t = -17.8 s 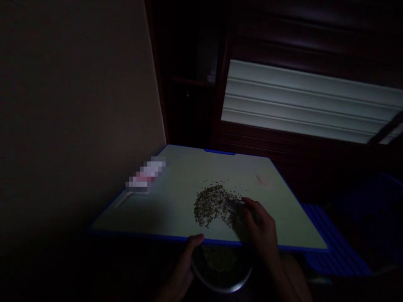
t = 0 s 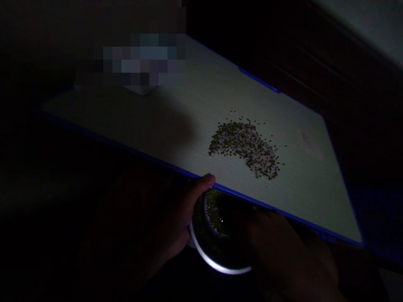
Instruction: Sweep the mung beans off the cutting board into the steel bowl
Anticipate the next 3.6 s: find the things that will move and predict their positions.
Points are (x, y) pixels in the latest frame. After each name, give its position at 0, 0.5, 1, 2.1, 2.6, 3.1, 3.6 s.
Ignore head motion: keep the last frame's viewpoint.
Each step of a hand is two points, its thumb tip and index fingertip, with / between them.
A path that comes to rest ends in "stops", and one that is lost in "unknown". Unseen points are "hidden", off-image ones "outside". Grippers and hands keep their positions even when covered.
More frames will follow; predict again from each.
left hand: (202, 188)/(202, 180) (213, 176)/(209, 169) (216, 174)/(216, 172) (213, 182)/(214, 174) (214, 186)/(214, 168) (214, 177)/(214, 173) unknown
right hand: (244, 224)/(222, 215) (245, 229)/(228, 226) (255, 234)/(247, 235) (242, 223)/(222, 214) (250, 235)/(243, 239) (260, 235)/(251, 234) (313, 139)/(316, 137)

